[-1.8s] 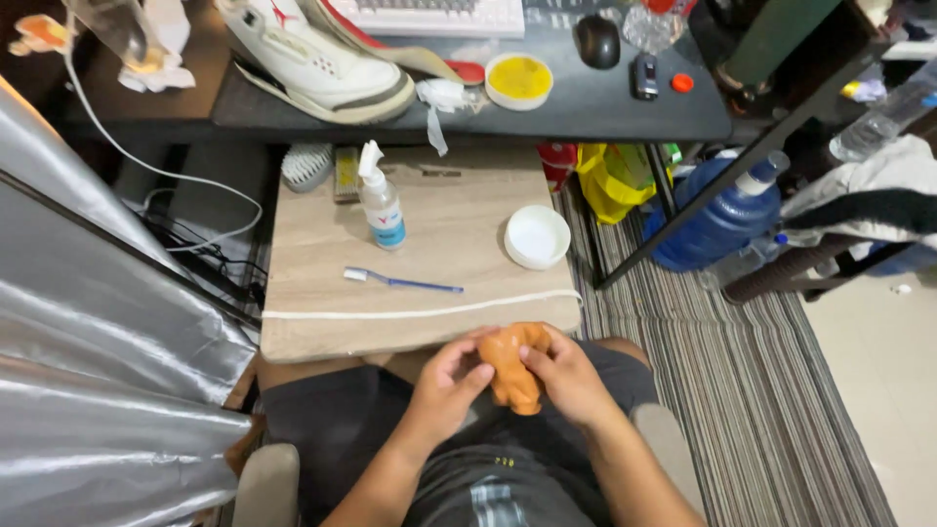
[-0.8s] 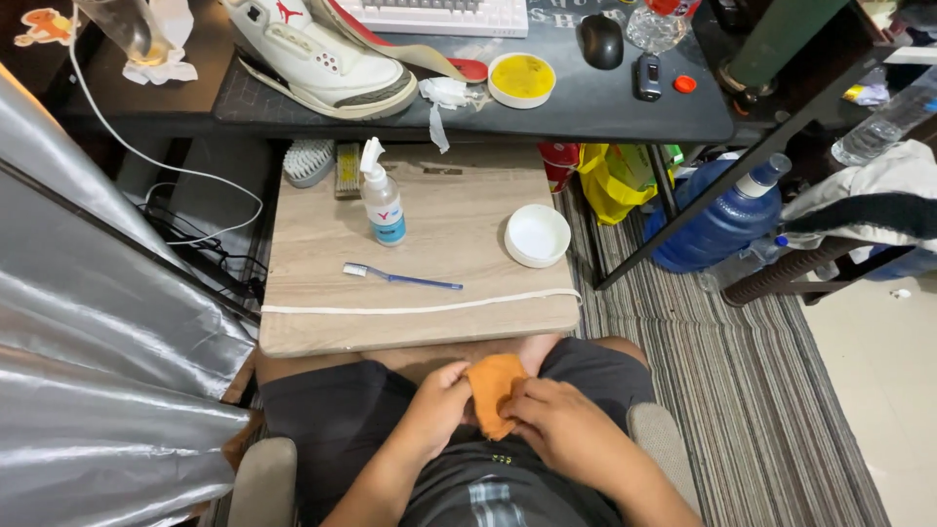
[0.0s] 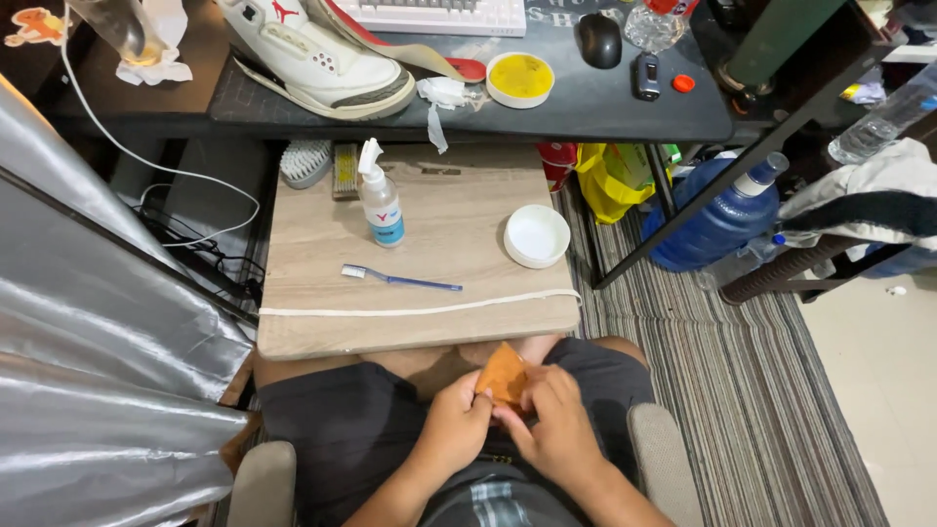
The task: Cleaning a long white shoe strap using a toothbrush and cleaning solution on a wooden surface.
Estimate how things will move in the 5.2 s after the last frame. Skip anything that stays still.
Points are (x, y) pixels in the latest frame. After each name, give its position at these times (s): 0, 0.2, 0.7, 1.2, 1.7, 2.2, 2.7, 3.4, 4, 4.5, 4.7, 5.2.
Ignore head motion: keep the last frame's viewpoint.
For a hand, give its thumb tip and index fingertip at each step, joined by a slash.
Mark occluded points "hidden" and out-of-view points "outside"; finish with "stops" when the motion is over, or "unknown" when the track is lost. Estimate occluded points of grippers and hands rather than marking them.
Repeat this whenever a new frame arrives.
orange cloth: (502, 375) (501, 394) (459, 311) (435, 310) (481, 312) (442, 297) (462, 299) (548, 287) (434, 306) (521, 300) (562, 296) (628, 290)
left hand: (486, 390)/(506, 382) (490, 407)/(513, 392) (440, 369)/(423, 317) (423, 348)/(418, 312) (419, 336)/(419, 312) (412, 340)/(418, 312) (417, 337)/(418, 311) (420, 342)/(417, 312) (417, 351)/(410, 333) stops
right hand: (497, 410)/(529, 409) (495, 422)/(504, 378) (453, 329)/(457, 309) (434, 319)/(440, 309) (480, 315)/(487, 305) (440, 307)/(448, 303) (462, 301)/(475, 304) (539, 292)/(550, 296) (435, 314)/(448, 308) (520, 303)/(531, 301) (560, 299)/(571, 297) (620, 294)/(629, 296)

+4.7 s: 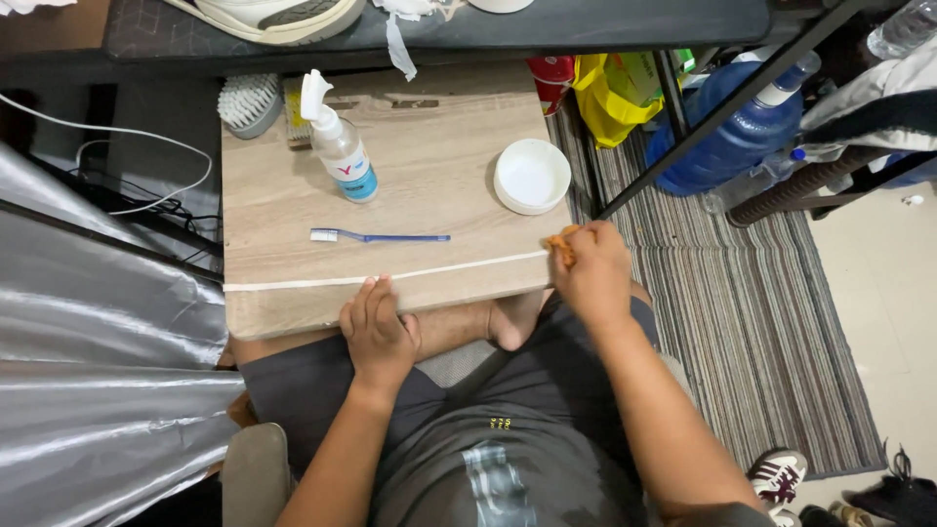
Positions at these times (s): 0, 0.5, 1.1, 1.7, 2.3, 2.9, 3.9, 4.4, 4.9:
orange cloth: (561, 244) (635, 233) (379, 274) (440, 264) (554, 248) (381, 276) (557, 244) (605, 275) (569, 282)
left hand: (403, 311)/(396, 297) (407, 314)/(398, 297) (378, 322)/(345, 288) (371, 313)/(345, 286) (370, 310)/(347, 287) (368, 306)/(346, 287) (367, 311)/(349, 287) (343, 326)/(316, 292) (442, 315)/(430, 272)
right hand: (558, 247)/(570, 245) (626, 237)/(636, 239) (377, 279)/(389, 270) (438, 267)/(457, 271) (550, 243)/(563, 244) (382, 277)/(396, 277) (551, 243)/(563, 242) (595, 275)/(606, 255) (562, 289)/(576, 244)

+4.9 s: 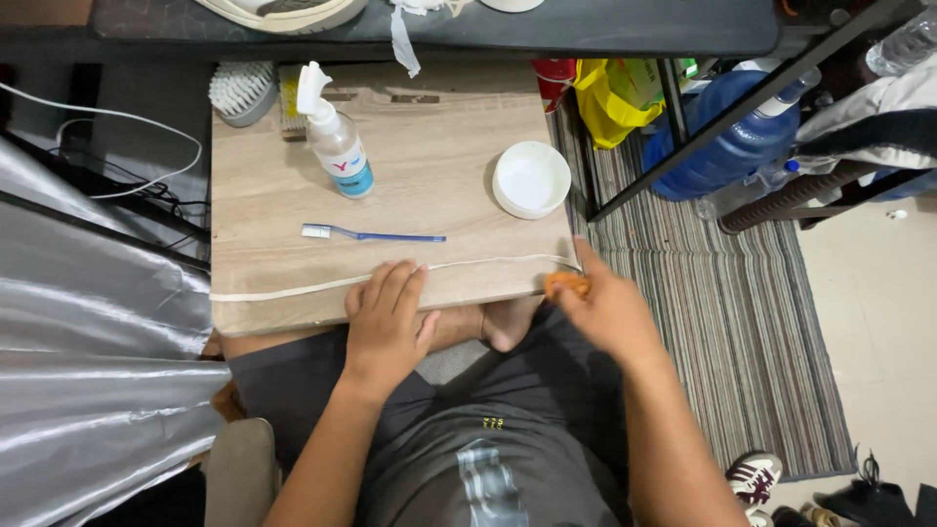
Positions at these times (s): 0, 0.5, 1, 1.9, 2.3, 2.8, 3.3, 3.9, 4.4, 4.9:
orange cloth: (565, 284) (605, 285) (596, 290) (604, 303) (608, 300) hidden hidden (599, 243) stops
left hand: (437, 313)/(426, 269) (440, 318)/(425, 277) (438, 318)/(424, 280) (437, 315)/(424, 276) (545, 294)/(550, 272) (588, 268)/(586, 268) (585, 267)/(587, 265) (586, 272)/(593, 257) (582, 278)/(583, 269) (582, 275)/(581, 260)
right hand: (558, 291)/(574, 246) (599, 254)/(609, 280) (587, 275)/(582, 270) (595, 285)/(585, 281) (593, 285)/(592, 277) (603, 278)/(604, 274) (584, 276)/(590, 280) (587, 276)/(588, 274) stops

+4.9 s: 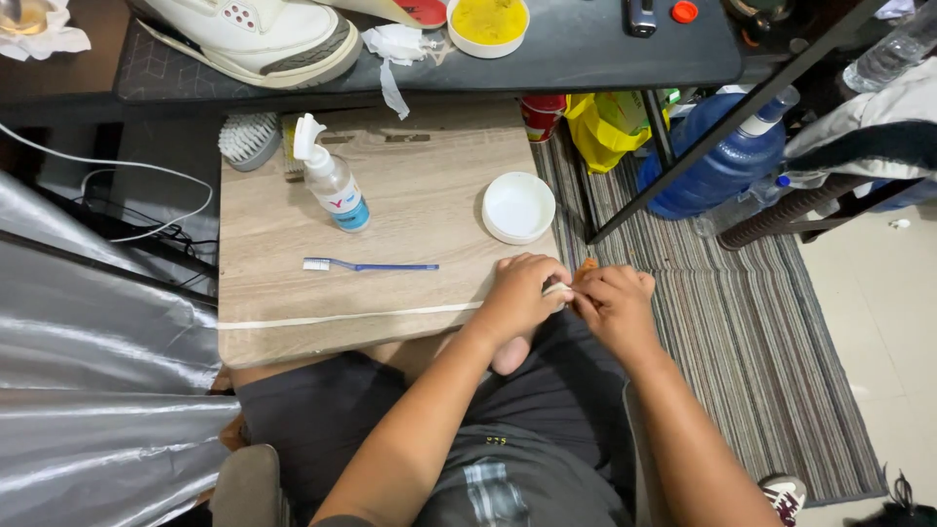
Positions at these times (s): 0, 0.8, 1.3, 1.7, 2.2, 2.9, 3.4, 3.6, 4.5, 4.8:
orange cloth: (587, 266) (603, 262) hidden hidden hidden hidden hidden hidden (549, 248) (601, 252)
long white shoelace: (395, 312) (397, 302) (388, 295) (381, 288) (374, 292) (395, 304) (395, 308) (392, 307) stops
left hand: (570, 299)/(567, 284) (413, 338)/(403, 316) (403, 332)/(386, 303) (380, 318)/(376, 300) (362, 317)/(352, 291) (382, 320)/(379, 308) (380, 333)/(389, 311) (386, 340)/(394, 315) (391, 333)/(384, 305) (392, 335)/(393, 309)
right hand: (574, 296)/(575, 294) (581, 285)/(584, 280) (579, 283)/(581, 269) (495, 286)/(495, 271) (505, 277)/(508, 280) (592, 289)/(589, 285) (442, 299)/(444, 290) (408, 310)/(415, 301) (521, 281)/(525, 289) (565, 269)/(571, 282)

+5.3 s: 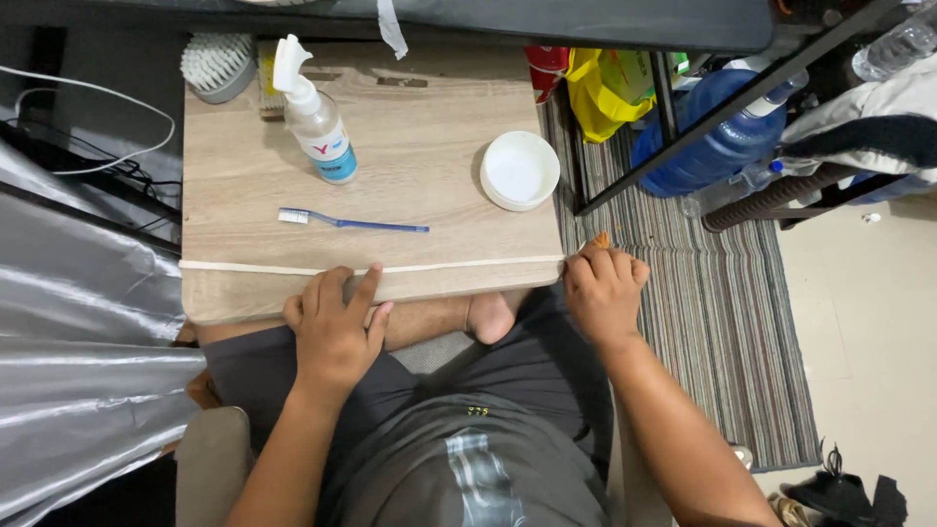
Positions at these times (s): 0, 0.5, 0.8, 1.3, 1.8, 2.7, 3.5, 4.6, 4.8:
orange cloth: (600, 242) (617, 243) (539, 238) (407, 152) stops
long white shoelace: (376, 269) (378, 271) (376, 272) (379, 275) (375, 273) (377, 272) (371, 252) stops
blue toothbrush: (354, 222) (354, 222) (354, 222) (349, 224) (463, 251) (554, 246) (556, 239) (546, 257) (548, 268)
left hand: (387, 303)/(377, 271) (395, 306)/(381, 276) (394, 307)/(382, 276) (401, 307)/(381, 284) (398, 306)/(383, 275) (396, 307)/(383, 273) (383, 313)/(348, 257) stops
right hand: (575, 259)/(574, 265) (585, 264)/(591, 262) (521, 224)/(536, 211) (359, 230)/(367, 215) (476, 269)/(470, 249) (557, 265)/(564, 237) (567, 239)/(563, 235) (568, 255)/(553, 246) (568, 263)/(553, 253)

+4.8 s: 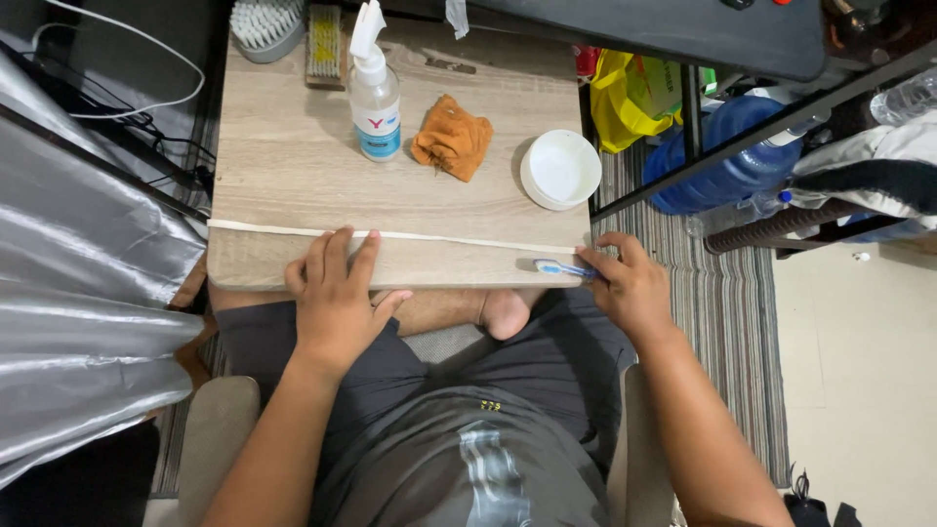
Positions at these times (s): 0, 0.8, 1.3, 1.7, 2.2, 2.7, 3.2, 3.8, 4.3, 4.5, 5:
blue toothbrush: (575, 271) (569, 268) (566, 247) (559, 245) (579, 251) (583, 265) (605, 244) (601, 228) (577, 222) (567, 215) (562, 215)
small white bowl: (559, 170) (559, 170) (559, 170) (559, 170) (559, 170) (559, 170) (559, 170) (591, 195) (586, 188) (578, 178) (575, 172)
left hand: (402, 298)/(374, 238) (413, 287)/(379, 236) (449, 247)/(449, 228) (501, 256)/(500, 242) (520, 253)/(520, 251) (530, 280)/(538, 252) (557, 295)/(563, 248) (562, 295)/(560, 239) (569, 296)/(542, 217) (570, 296)/(536, 213) (532, 301)/(493, 214)
right hand: (595, 268)/(583, 257) (582, 266)/(576, 251) (573, 255)/(572, 243) (577, 259)/(574, 247) (586, 256)/(583, 248) (596, 268)/(582, 256) (608, 253)/(594, 226) (614, 239)/(605, 223) (604, 245)/(589, 219) (595, 234)/(579, 209) (588, 233)/(578, 193)

